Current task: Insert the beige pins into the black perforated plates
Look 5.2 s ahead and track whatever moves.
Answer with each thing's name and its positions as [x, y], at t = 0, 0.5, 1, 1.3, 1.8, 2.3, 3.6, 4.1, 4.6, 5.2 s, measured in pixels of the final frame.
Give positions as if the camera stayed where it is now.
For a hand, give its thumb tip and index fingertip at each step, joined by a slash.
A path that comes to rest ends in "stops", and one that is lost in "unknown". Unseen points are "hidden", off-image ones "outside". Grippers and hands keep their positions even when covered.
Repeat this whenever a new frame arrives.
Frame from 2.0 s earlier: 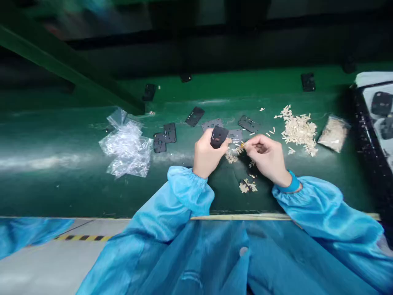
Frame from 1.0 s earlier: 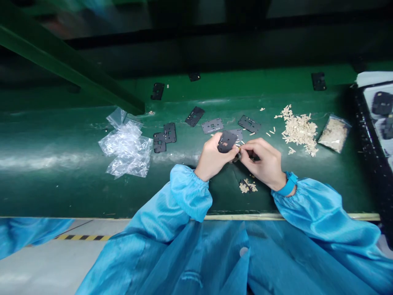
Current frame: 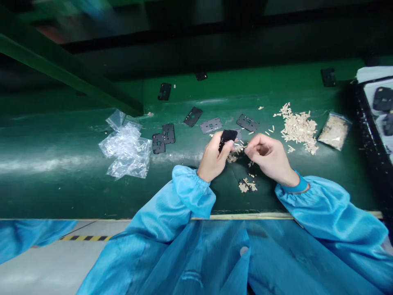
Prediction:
left hand: [235, 142]/[232, 134] [233, 143]/[234, 148] [234, 146]/[236, 148] [234, 146]/[236, 147] stops
right hand: [243, 153]/[249, 154] [245, 152]/[249, 157] [243, 153]/[247, 159] [242, 154]/[245, 158] [241, 151]/[246, 153] [242, 152]/[246, 153] [246, 145]/[246, 150] [243, 150]/[247, 155] [238, 159]/[243, 156] [239, 157]/[243, 154]

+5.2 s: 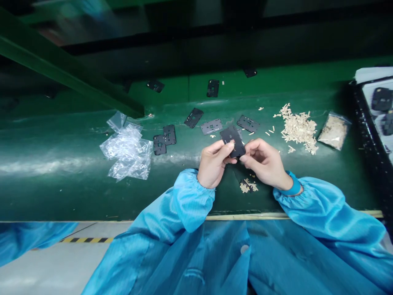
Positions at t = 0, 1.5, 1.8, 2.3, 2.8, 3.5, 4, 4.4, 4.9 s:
black perforated plate: [233, 142] [231, 142] [231, 143] [256, 118] [340, 78] stops
black perforated plate: [213, 88] [213, 88] [213, 88] [213, 88] [220, 111] [230, 143] [229, 149] [234, 153] [232, 153]
left hand: [236, 144]/[236, 145] [233, 143]/[235, 143] [233, 143]/[234, 143] [238, 123]/[239, 120] [233, 86]/[235, 83] [234, 140]/[229, 141] [240, 147]/[237, 146] [242, 152]/[241, 151] [247, 154]/[244, 151]
right hand: [241, 157]/[244, 154] [247, 152]/[240, 151] [243, 154]/[240, 154] [257, 122]/[261, 126] [274, 134]/[267, 130] [294, 108]/[292, 108] [252, 173]/[251, 173] [254, 172]/[250, 174] [250, 156]/[242, 156]

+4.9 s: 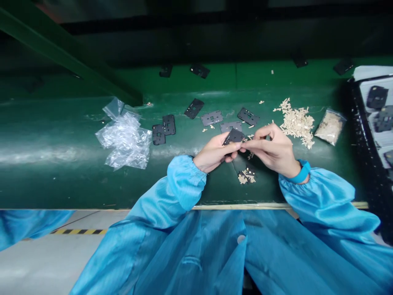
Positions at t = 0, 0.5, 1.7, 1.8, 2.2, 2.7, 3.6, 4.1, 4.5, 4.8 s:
black perforated plate: [234, 138] [228, 135] [223, 132] [221, 130] [228, 135] [226, 134] [231, 144] [232, 132] stops
left hand: [246, 145]/[243, 142] [238, 143]/[232, 139] [231, 137]/[228, 133] [230, 135]/[227, 134] [240, 144]/[234, 138] [237, 144]/[233, 136] [239, 152]/[237, 140] [233, 133]/[235, 138] [232, 135]/[222, 151] [234, 136]/[222, 151]
right hand: [249, 147]/[241, 146] [240, 143]/[243, 145] [241, 143]/[246, 144] [244, 141]/[249, 141] [241, 144]/[245, 145] [241, 149]/[237, 146] [241, 151]/[244, 154] [244, 146]/[248, 148] stops

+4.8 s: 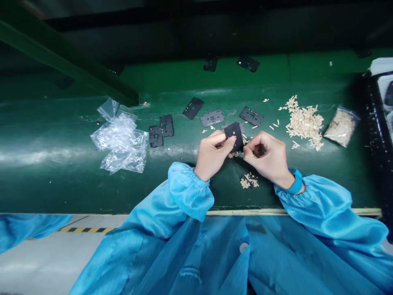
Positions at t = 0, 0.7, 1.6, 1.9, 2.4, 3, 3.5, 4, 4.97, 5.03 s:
black perforated plate: [234, 137] [235, 137] [231, 134] [233, 135] [237, 138] [241, 141] [236, 135] [238, 137] [237, 136] [237, 134]
left hand: [237, 138]/[224, 155] [238, 138]/[228, 154] [232, 133]/[234, 139] [234, 135]/[236, 139] [237, 138]/[239, 141] [240, 141]/[242, 144] [235, 135]/[240, 133] [238, 136]/[242, 134] [237, 135]/[237, 143] [233, 131]/[234, 135]
right hand: [246, 149]/[251, 153] [245, 150]/[250, 150] [253, 135]/[247, 137] [250, 141]/[251, 145] [250, 145]/[252, 150] [249, 150]/[254, 155] [245, 156]/[248, 156] [250, 148]/[249, 148] [243, 140]/[247, 143] [239, 132]/[245, 135]

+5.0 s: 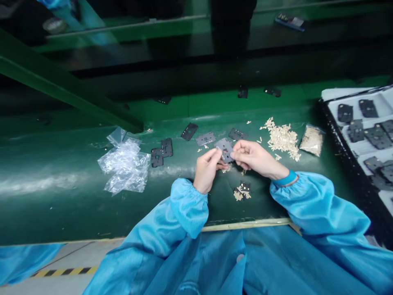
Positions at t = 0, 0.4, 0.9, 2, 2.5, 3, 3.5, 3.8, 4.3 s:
black perforated plate: [225, 151] [240, 113] stops
black perforated plate: [243, 93] [243, 93] [254, 88] [225, 157] [232, 169] [230, 169] [225, 164] [215, 156] [218, 156]
left hand: [222, 149]/[224, 152] [238, 113]/[240, 110] [250, 92]/[248, 94] [228, 158]/[228, 154] [244, 178]/[238, 169] [242, 176]/[235, 169] [237, 168]/[232, 168] [231, 163]/[222, 158] [228, 162]/[222, 157]
right hand: [227, 149]/[233, 151] [246, 138]/[243, 140] [260, 137]/[257, 140] [242, 183]/[242, 186] [243, 178]/[241, 178] [245, 174]/[242, 175] [243, 173]/[236, 174] [235, 166]/[226, 164] [231, 168]/[233, 169]

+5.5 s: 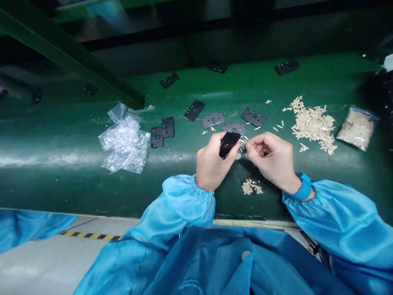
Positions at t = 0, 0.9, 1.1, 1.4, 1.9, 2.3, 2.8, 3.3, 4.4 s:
black perforated plate: [229, 144] [224, 140] [232, 146] [233, 148] [231, 145] [232, 145] [230, 144] [230, 144] [212, 79]
left hand: [237, 145]/[231, 137] [230, 146]/[229, 140] [236, 151]/[235, 143] [237, 152]/[237, 144] [236, 148]/[233, 139] [237, 149]/[233, 138] [238, 147]/[233, 139] [239, 145]/[231, 139] [214, 95]/[211, 85]
right hand: [248, 145]/[249, 150] [247, 153]/[248, 156] [248, 155]/[247, 158] [248, 153]/[247, 157] [244, 149]/[242, 150] [242, 149]/[242, 150] [242, 148]/[245, 150] [245, 147]/[249, 148] [256, 138]/[260, 144]

